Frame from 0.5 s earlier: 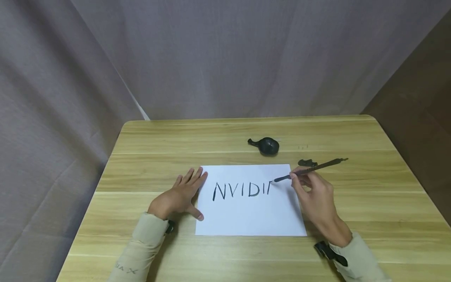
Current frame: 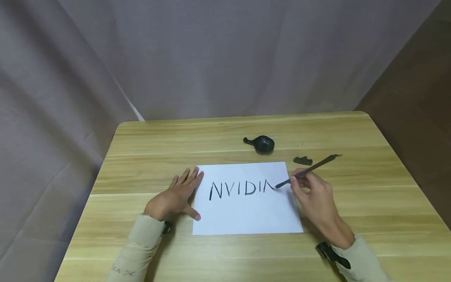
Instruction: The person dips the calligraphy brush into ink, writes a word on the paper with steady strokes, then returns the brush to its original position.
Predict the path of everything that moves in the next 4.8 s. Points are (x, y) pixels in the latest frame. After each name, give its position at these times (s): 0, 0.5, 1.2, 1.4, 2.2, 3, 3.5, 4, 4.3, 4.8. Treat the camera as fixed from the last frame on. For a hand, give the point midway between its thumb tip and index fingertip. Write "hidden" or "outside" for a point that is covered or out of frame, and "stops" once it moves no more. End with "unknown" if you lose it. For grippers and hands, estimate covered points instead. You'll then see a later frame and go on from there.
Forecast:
dark calligraphy brush: (306, 172) (310, 171) (299, 170) (300, 170) (312, 168) (321, 174) (315, 185) (307, 183) (304, 183) (300, 183)
right hand: (299, 177) (302, 177) (293, 174) (294, 174) (302, 172) (308, 170) (314, 173) (316, 174) (314, 175) (311, 176)

